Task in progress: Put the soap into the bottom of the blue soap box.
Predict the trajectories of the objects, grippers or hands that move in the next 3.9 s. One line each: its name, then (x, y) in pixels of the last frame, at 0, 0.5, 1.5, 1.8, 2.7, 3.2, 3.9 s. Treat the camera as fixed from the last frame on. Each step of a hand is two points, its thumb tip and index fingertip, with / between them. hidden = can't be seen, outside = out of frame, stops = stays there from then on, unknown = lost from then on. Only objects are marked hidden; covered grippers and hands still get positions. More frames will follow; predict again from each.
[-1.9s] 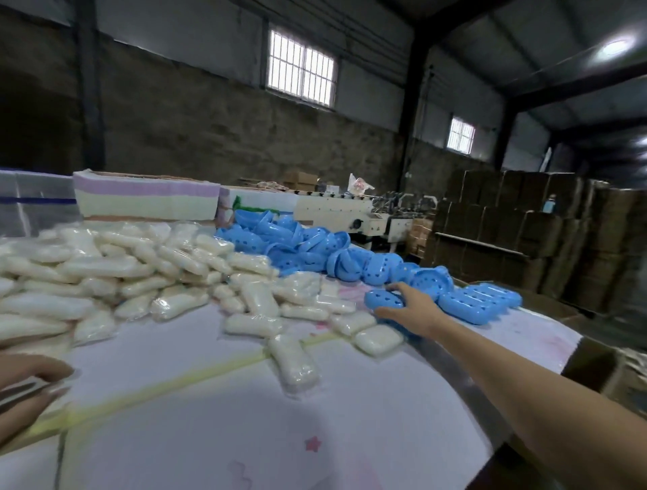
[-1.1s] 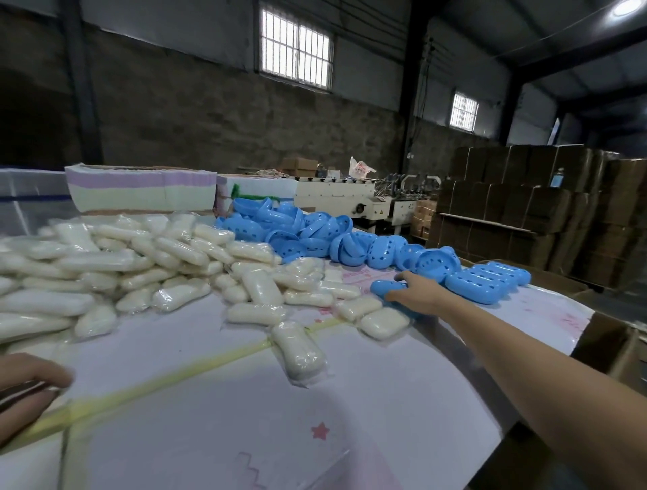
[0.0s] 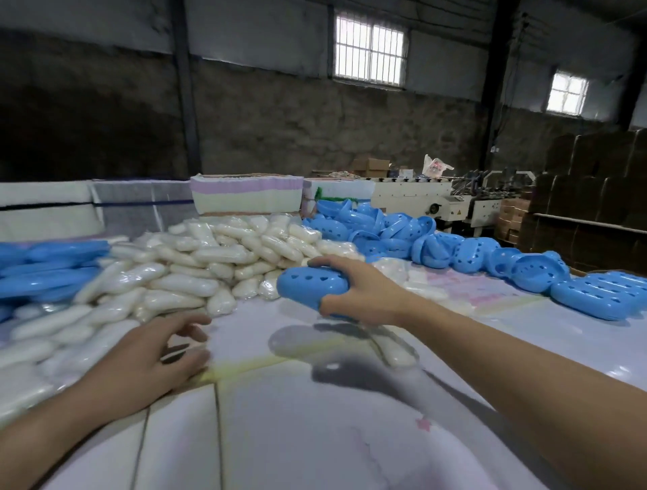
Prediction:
blue soap box: (314, 290) (215, 344) (217, 350) (217, 349) (225, 346) (223, 344) (223, 332)
left hand: (206, 354)/(213, 329) (212, 385)/(216, 312) (217, 381)/(212, 329) (219, 380)/(220, 324) (210, 376)/(213, 320) (205, 362)/(213, 324) (214, 356)/(210, 329)
right hand: (321, 305)/(305, 265) (227, 357)/(205, 313) (217, 360)/(185, 331) (218, 357)/(186, 332) (224, 356)/(199, 330) (230, 370)/(200, 326) (229, 349)/(218, 317)

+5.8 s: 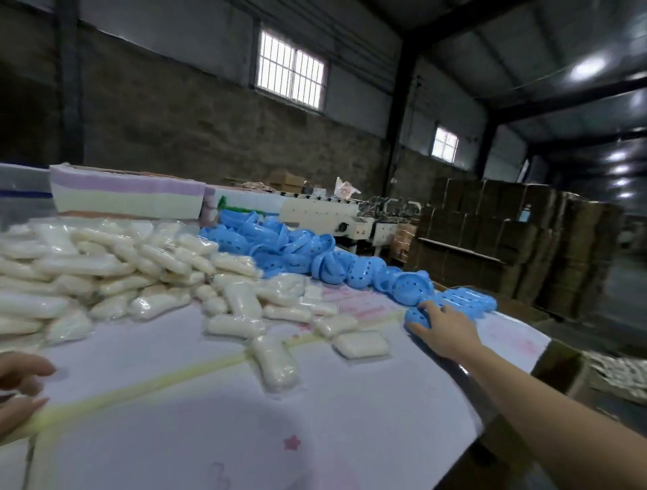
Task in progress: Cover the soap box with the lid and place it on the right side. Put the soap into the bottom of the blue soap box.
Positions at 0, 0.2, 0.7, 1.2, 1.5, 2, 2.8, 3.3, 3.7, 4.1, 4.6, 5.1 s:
blue slotted soap box base: outside outside outside outside outside outside outside outside outside (3, 398) (8, 396) outside
wrapped white soap bar: (243, 300) (243, 300) (243, 300) (243, 300) (243, 300) (243, 300) (243, 300) (243, 300) (243, 300) (208, 313) (146, 337) (42, 376)

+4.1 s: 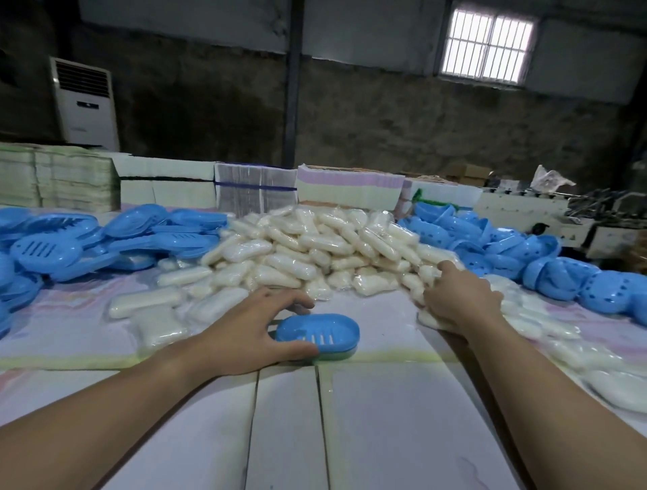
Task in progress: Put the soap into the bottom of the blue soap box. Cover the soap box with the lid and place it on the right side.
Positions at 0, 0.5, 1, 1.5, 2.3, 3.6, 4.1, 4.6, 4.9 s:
blue slotted soap box base: (317, 334) (325, 334) (314, 343) (322, 345) (323, 347) hidden hidden (361, 349) (349, 349)
wrapped white soap bar: (423, 302) (378, 312) (320, 324) (321, 330) (323, 328) hidden hidden (345, 336) (341, 335)
blue perforated soap box lid: hidden hidden hidden (564, 279) (564, 279) (564, 279) (548, 268) (437, 237) (352, 287)
left hand: (317, 350)/(316, 308) (317, 354)/(317, 303) (316, 358)/(311, 295) (305, 347)/(303, 318) (303, 329)/(302, 321) unknown
right hand: (431, 289)/(441, 272) (424, 285)/(435, 263) (322, 338)/(306, 314) (349, 333)/(338, 315) (349, 331)/(339, 314) (558, 295)/(558, 290) (532, 289)/(528, 280) (456, 226)/(463, 215) (378, 262)/(370, 248)

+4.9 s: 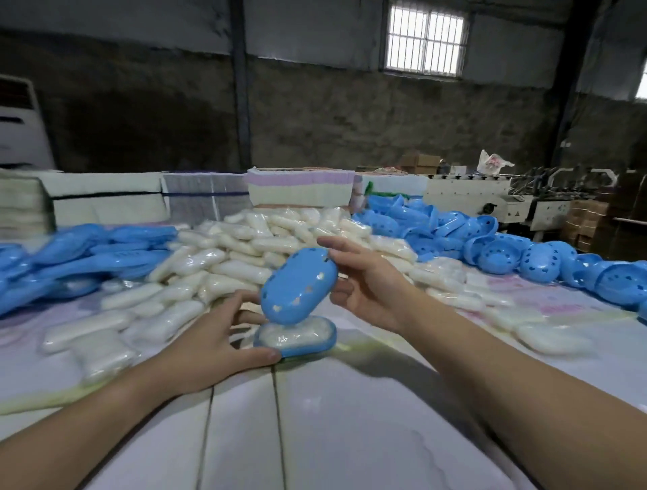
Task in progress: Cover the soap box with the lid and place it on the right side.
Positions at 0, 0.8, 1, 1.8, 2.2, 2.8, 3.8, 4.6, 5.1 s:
blue slotted soap box base: (297, 347) (295, 353) (293, 355) hidden hidden (297, 354) (290, 312) (295, 320) (425, 283)
blue perforated soap box lid: (299, 286) (292, 327) (292, 329) (290, 332) (292, 329) (292, 329) (289, 329) (295, 332) (428, 271)
left hand: (277, 365)/(271, 310) (279, 358)/(277, 306) (279, 359)/(278, 304) (281, 358)/(285, 303) (279, 346)/(285, 305) (282, 351)/(282, 307) (279, 345)/(281, 310) (285, 343)/(286, 303) (267, 337)/(272, 313)
right hand: (323, 258)/(315, 246) (292, 338)/(277, 301) (290, 343)/(273, 311) (289, 342)/(270, 312) (302, 343)/(285, 308) (304, 344)/(292, 311) (299, 339)/(289, 303) (303, 326)/(289, 302) (424, 283)/(426, 261)

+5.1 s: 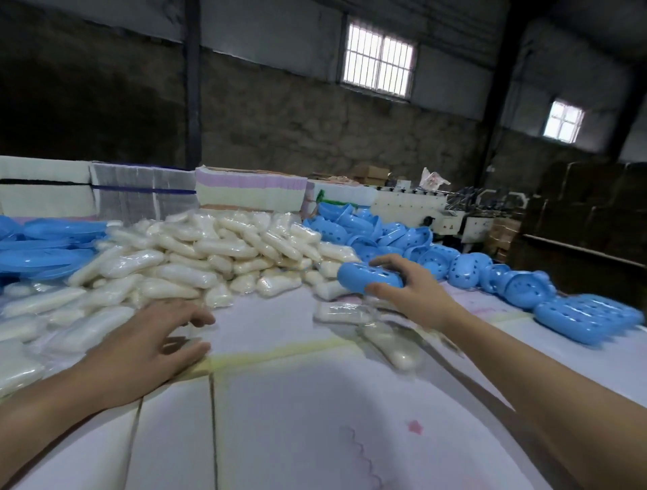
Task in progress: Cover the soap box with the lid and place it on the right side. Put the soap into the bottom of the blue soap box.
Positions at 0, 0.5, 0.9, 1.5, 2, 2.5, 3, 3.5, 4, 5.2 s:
blue slotted soap box base: (366, 288) (446, 305) (502, 317) (575, 332) (575, 332) hidden hidden hidden hidden hidden
blue perforated soap box lid: (369, 277) (449, 294) (505, 306) (579, 322) (579, 322) hidden hidden hidden hidden hidden
blue slotted soap box base: hidden hidden hidden hidden hidden outside outside hidden hidden (203, 348)

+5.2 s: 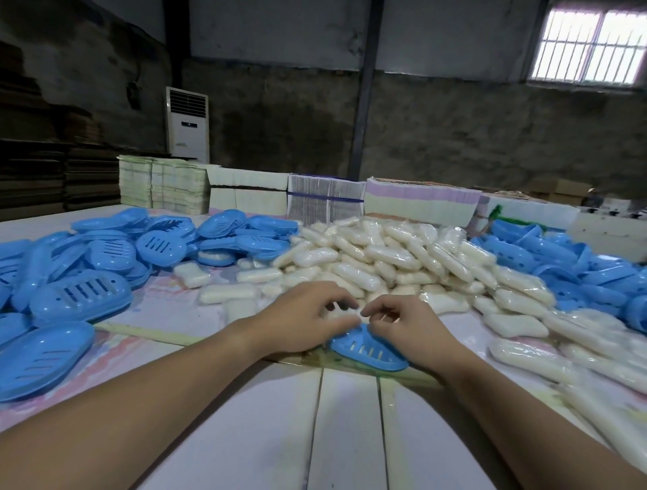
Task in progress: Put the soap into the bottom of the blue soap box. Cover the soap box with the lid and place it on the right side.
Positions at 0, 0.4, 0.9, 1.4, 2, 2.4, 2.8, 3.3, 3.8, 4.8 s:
blue slotted soap box base: (368, 349) (365, 346) (367, 346) (371, 357) (367, 359) (367, 359) (366, 360) (403, 372) (409, 371) (416, 369)
wrapped white soap bar: hidden (292, 301) (321, 298) (375, 345) (368, 344) (368, 345) (372, 346) (420, 356) (427, 343) (446, 342)
blue perforated soap box lid: hidden hidden hidden hidden hidden hidden hidden (580, 293) (562, 280) (544, 262)
left hand: (358, 318)/(358, 308) (300, 312)/(287, 295) (322, 305)/(313, 281) (365, 344)/(368, 318) (348, 348)/(352, 325) (344, 349)/(349, 329) (344, 349)/(349, 329) (376, 356)/(390, 340) (389, 357)/(394, 330) (394, 361)/(399, 330)
right hand: (374, 324)/(360, 318) (372, 327)/(361, 324) (377, 305)/(370, 302) (386, 297)/(379, 304) (399, 350)/(404, 345) (392, 351)/(403, 343) (392, 353)/(399, 347) (443, 279)/(434, 280) (577, 292)/(574, 296) (572, 262)/(555, 252)

